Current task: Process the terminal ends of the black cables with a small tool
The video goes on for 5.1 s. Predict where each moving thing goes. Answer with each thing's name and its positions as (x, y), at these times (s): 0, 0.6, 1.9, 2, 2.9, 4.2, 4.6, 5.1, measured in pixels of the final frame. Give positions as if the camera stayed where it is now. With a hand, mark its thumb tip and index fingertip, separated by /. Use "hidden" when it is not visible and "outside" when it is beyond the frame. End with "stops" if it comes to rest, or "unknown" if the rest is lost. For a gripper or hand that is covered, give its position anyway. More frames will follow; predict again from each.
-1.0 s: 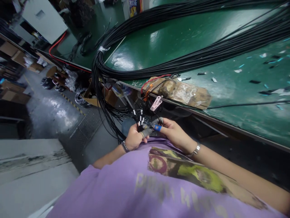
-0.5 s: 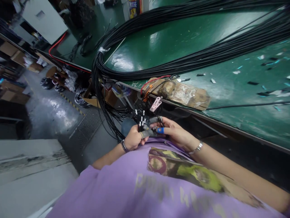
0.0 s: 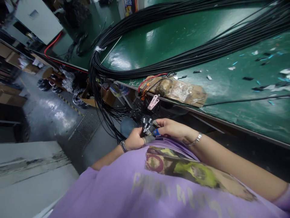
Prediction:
bunch of black cables with white-marked ends: (145, 125) (137, 119) (145, 123) (145, 123) (144, 123) (140, 119) (142, 120) (139, 119)
small black snips: (155, 125) (159, 122) (161, 126) (161, 126) (159, 125) (169, 119) (161, 124) (164, 126)
left hand: (160, 142)/(148, 139) (150, 127)/(143, 134) (157, 137)/(145, 139) (156, 138)/(146, 140) (157, 140)/(147, 140) (152, 128)/(144, 133) (151, 132)/(146, 133) (151, 127)/(144, 131)
right hand: (154, 134)/(154, 131) (152, 130)/(149, 122) (156, 135)/(157, 131) (157, 136)/(156, 132) (153, 129)/(155, 125) (158, 122)/(160, 119) (158, 128)/(154, 125) (161, 129)/(158, 126)

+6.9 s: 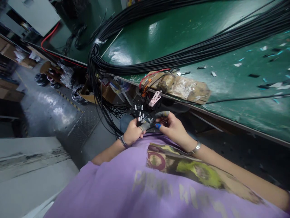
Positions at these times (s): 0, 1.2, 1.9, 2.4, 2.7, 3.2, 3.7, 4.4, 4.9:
bunch of black cables with white-marked ends: (140, 116) (143, 118) (146, 120) (142, 121) (135, 118) (141, 119) (139, 116) (128, 100) (134, 100)
small black snips: (164, 121) (164, 121) (162, 124) (160, 121) (156, 129) hidden hidden (157, 99) (161, 95)
left hand: (152, 123)/(145, 127) (154, 126)/(146, 129) (152, 130)/(150, 129) (154, 134)/(144, 136) (147, 131)/(140, 135) (152, 140)/(146, 135) (153, 137)/(146, 132) (145, 110)/(142, 110) (150, 110)/(146, 110)
right hand: (155, 125)/(157, 117) (156, 123)/(159, 118) (161, 129)/(157, 123) (155, 124)/(155, 120) (156, 133)/(144, 129) (151, 136)/(152, 138) (147, 130)/(154, 131) (157, 96)/(157, 107) (159, 90)/(156, 102)

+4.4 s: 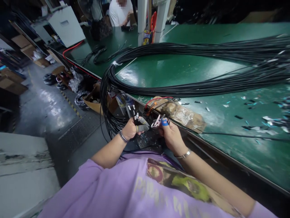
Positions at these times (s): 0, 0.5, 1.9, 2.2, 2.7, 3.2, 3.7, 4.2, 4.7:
bunch of black cables with white-marked ends: (135, 116) (140, 117) (143, 131) (143, 134) (145, 140) (146, 140) (146, 140) (142, 132) (138, 128)
small black snips: (161, 120) (165, 117) (159, 144) (159, 142) (156, 142) stops
left hand: (150, 128)/(146, 127) (154, 129)/(149, 128) (157, 143)/(148, 147) (153, 140)/(146, 143) (143, 143)/(145, 144) (142, 142)/(146, 141) (142, 141)/(146, 141) (151, 140)/(145, 141) (150, 139)/(142, 143)
right hand: (163, 118)/(160, 127) (164, 113)/(160, 123) (154, 144)/(158, 148) (157, 144)/(158, 147) (154, 141)/(159, 149) (151, 142)/(156, 150) (152, 142)/(156, 151) (154, 142)/(157, 151) (153, 143)/(155, 144)

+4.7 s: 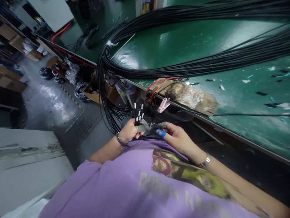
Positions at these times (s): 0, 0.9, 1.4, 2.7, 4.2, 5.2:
bunch of black cables with white-marked ends: (139, 116) (145, 122) (148, 125) (145, 122) (147, 123) (148, 127)
small black snips: (159, 129) (165, 127) (162, 133) (178, 124) (166, 130) (170, 125)
left hand: (152, 126)/(144, 131) (159, 132)/(149, 136) (157, 136)/(149, 137) (159, 132)/(148, 134) (158, 138)/(151, 143) (162, 136)/(151, 136)
right hand: (156, 130)/(158, 131) (159, 128)/(158, 129) (157, 134)/(161, 138) (161, 125)/(167, 124) (158, 130)/(159, 134) (158, 129)/(163, 133)

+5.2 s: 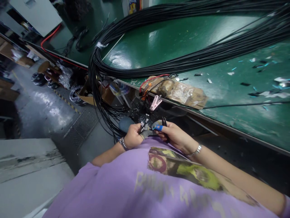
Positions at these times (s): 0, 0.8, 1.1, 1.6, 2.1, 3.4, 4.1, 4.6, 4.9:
bunch of black cables with white-marked ends: (143, 125) (143, 123) (140, 120) (141, 122) (143, 123) (140, 121) (143, 123) (140, 123) (142, 126)
small black snips: (164, 122) (163, 125) (164, 124) (157, 128) (156, 129) (160, 123) (159, 128) (158, 132) (158, 133)
left hand: (157, 134)/(147, 134) (154, 130)/(145, 134) (151, 127)/(144, 130) (149, 127)/(144, 130) (146, 128)/(142, 131) (154, 129)/(145, 134) (156, 133)/(145, 135) (154, 132)/(143, 134) (152, 133)/(143, 135)
right hand: (152, 127)/(158, 130) (157, 126)/(152, 123) (158, 125)/(155, 120) (155, 131)/(153, 133) (153, 131)/(152, 134) (154, 125)/(155, 126) (150, 131)/(152, 129) (155, 135)/(154, 137) (155, 136)/(156, 140)

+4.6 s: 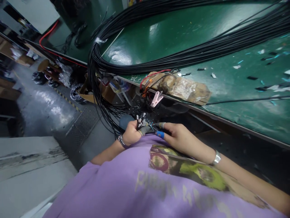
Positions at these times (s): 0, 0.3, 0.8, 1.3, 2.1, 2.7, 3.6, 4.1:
bunch of black cables with white-marked ends: (140, 121) (143, 124) (146, 129) (146, 130) (146, 129) (141, 121) (144, 128) (144, 129)
left hand: (155, 129)/(144, 131) (153, 131)/(144, 133) (146, 131)/(144, 135) (145, 133)/(149, 131) (145, 132)/(146, 134) (152, 128)/(145, 130) (155, 140)/(147, 137) (155, 140)/(145, 138)
right hand: (156, 133)/(155, 134) (156, 133)/(158, 137) (158, 133)/(160, 138) (163, 135)/(165, 139) (158, 133)/(159, 138) (157, 128)/(160, 130) (151, 134)/(156, 129) (153, 131)/(152, 126)

